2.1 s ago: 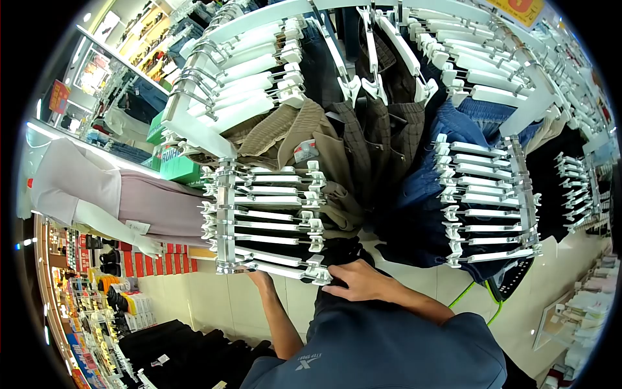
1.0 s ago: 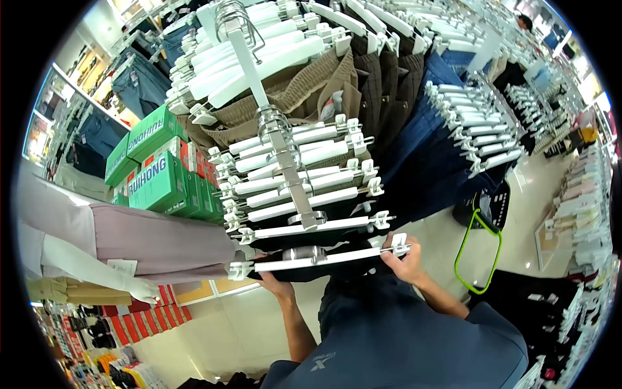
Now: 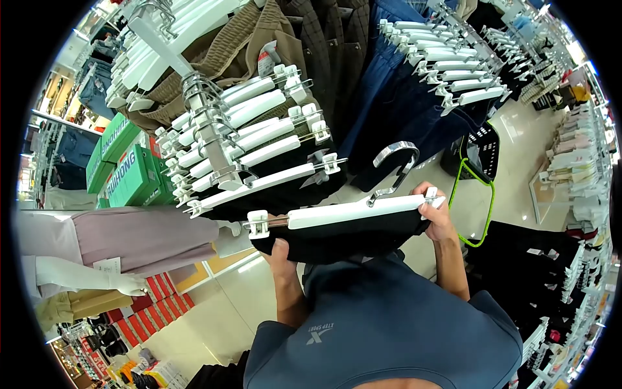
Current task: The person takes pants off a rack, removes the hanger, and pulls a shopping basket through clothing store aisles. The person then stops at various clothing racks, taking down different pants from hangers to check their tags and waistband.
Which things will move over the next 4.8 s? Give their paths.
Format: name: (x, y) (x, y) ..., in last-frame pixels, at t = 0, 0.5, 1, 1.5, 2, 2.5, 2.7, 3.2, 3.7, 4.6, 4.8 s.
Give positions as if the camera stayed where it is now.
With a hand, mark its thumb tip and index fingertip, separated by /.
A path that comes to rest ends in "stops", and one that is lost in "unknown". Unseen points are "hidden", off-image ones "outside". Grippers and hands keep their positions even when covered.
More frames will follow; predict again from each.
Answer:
black pants on a white clip hanger: (345, 236) (345, 231) (379, 240) (401, 222) (419, 192) (425, 189) (420, 190) (412, 193) (444, 198) (427, 215) (434, 213)
left hand: (281, 240)/(274, 214) (261, 223)/(280, 194) (349, 195)/(353, 193) (378, 206)/(345, 176) (399, 231)/(399, 212) (410, 243)/(408, 247) (405, 241)/(404, 247) (394, 261)/(394, 267) (392, 202)/(399, 205) (300, 221)/(308, 218) (320, 216)/(340, 217)
right hand: (419, 207)/(416, 199) (455, 175)/(413, 186) (418, 249)/(412, 226) (468, 244)/(443, 209) (502, 207)/(490, 183) (505, 187)/(494, 170) (498, 187)/(486, 173) (500, 197)/(484, 175) (553, 229)/(542, 210) (531, 221)/(516, 200) (530, 224)/(518, 200)

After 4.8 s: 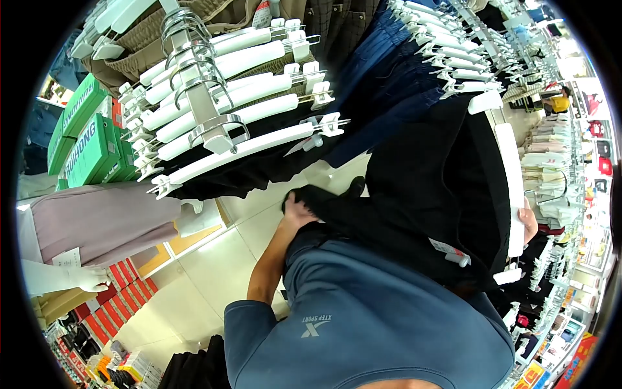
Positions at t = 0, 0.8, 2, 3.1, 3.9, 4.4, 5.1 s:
black pants on a white clip hanger: (423, 194) (428, 188) (407, 185) (360, 195) (386, 183) (395, 189) (393, 193)
left hand: (293, 192)/(314, 193) (366, 161)/(384, 163) (331, 145)/(354, 142) (366, 236)/(372, 215) (429, 237)/(431, 228) (408, 251)/(411, 245) (395, 243)/(392, 236)
right hand: (523, 215)/(513, 191) (528, 243)/(519, 220) (502, 216)/(483, 194) (398, 183)/(389, 177) (412, 200)/(405, 184) (413, 204)/(410, 186) (397, 199)/(404, 179)

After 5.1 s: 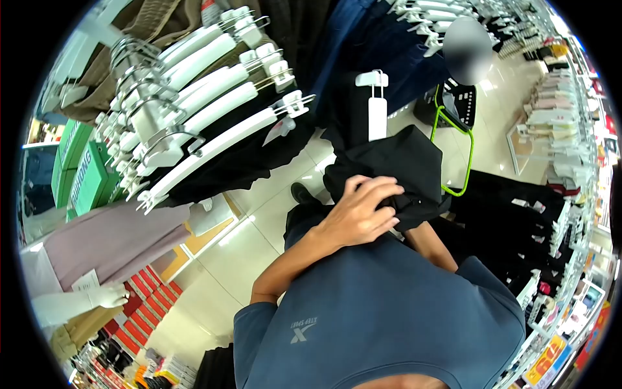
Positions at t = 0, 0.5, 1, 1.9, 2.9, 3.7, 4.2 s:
black pants on a white clip hanger: (384, 165) (376, 159) (377, 157) (369, 173) (342, 182) (329, 201) (293, 186)
left hand: (392, 221)/(387, 213) (370, 182)/(353, 145) (368, 178)/(373, 168) (360, 218)/(339, 167) (310, 198)/(306, 177) (287, 206)/(284, 205) (278, 204)/(280, 205)
right hand: (390, 172)/(396, 149) (373, 172)/(376, 150) (370, 172)/(375, 158) (364, 189)/(377, 168) (354, 190)/(354, 181) (354, 202)/(351, 181) (261, 187)/(270, 163)

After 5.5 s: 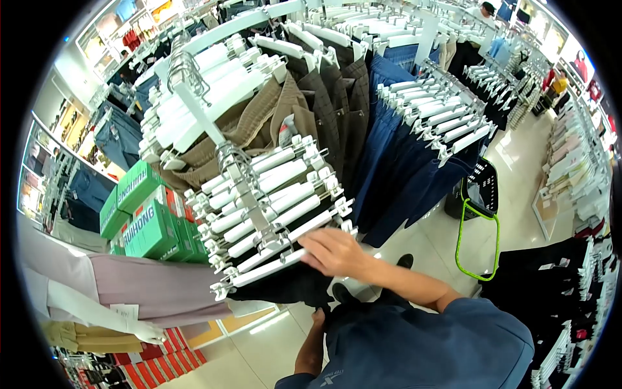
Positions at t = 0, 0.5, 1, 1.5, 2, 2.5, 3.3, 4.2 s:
black pants on a white clip hanger: (287, 280) (280, 267) (280, 267) (280, 267) (280, 267) (280, 267) hidden hidden
black shopping basket with green handle: (474, 192) (474, 192) (474, 192) (474, 192) (474, 192) (499, 174) (516, 152) (523, 143)
left hand: (321, 305)/(325, 308) (328, 294)/(326, 297) (348, 280)/(348, 281) (380, 270)/(380, 273) (445, 248)/(444, 251) (457, 231)/(455, 234) (523, 195)/(520, 190) (535, 185)/(530, 183)
right hand: (305, 254)/(305, 241) (372, 284)/(367, 270) (418, 292)/(415, 294) (453, 273)/(451, 274) (467, 272)/(459, 280) (492, 255)/(491, 256) (530, 192)/(526, 193) (538, 176)/(538, 177)

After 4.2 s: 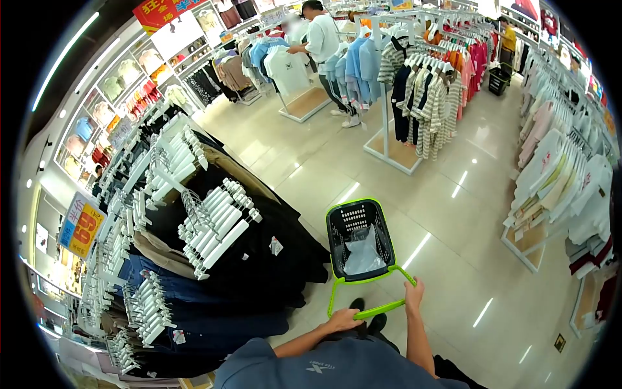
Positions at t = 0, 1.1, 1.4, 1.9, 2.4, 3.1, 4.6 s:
black shopping basket with green handle: (361, 241) (360, 236) (359, 232) (353, 221) (355, 214) (337, 201) (301, 159)
left hand: (363, 322)/(359, 317) (367, 255)/(364, 250) (369, 241)/(367, 236) (370, 219)/(371, 218) (375, 204)/(373, 202) (351, 188)/(351, 183) (293, 143)/(293, 143)
right hand: (407, 283)/(416, 278) (398, 222)/(394, 216) (396, 208)/(392, 204) (402, 197)/(399, 194) (391, 173)/(388, 170) (376, 164)/(376, 165) (318, 130)/(319, 132)

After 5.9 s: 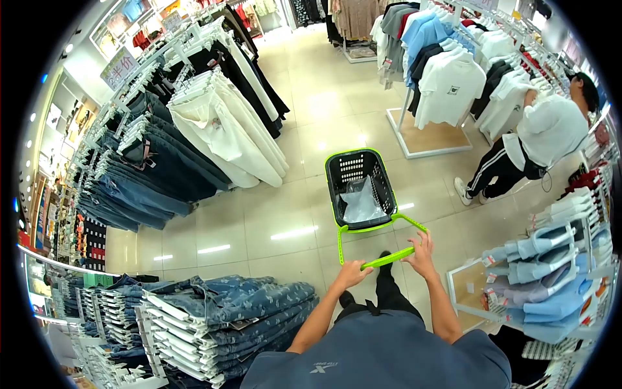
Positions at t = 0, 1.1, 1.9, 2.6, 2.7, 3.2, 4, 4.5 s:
black shopping basket with green handle: (361, 191) (352, 115) (312, 85) (309, 57) (307, 55) (298, 52) (283, 41) (272, 39)
left hand: (372, 268)/(364, 265) (380, 168)/(374, 171) (332, 120)/(329, 125) (323, 81)/(320, 86) (324, 79)/(320, 84) (323, 68)/(321, 74) (310, 40)/(312, 44) (303, 38)/(304, 43)
right hand: (402, 261)/(411, 242) (401, 163)/(401, 151) (353, 122)/(353, 114) (337, 81)/(339, 78) (336, 77)/(338, 74) (334, 69)/(337, 68) (314, 37)/(317, 36) (304, 33)/(305, 33)

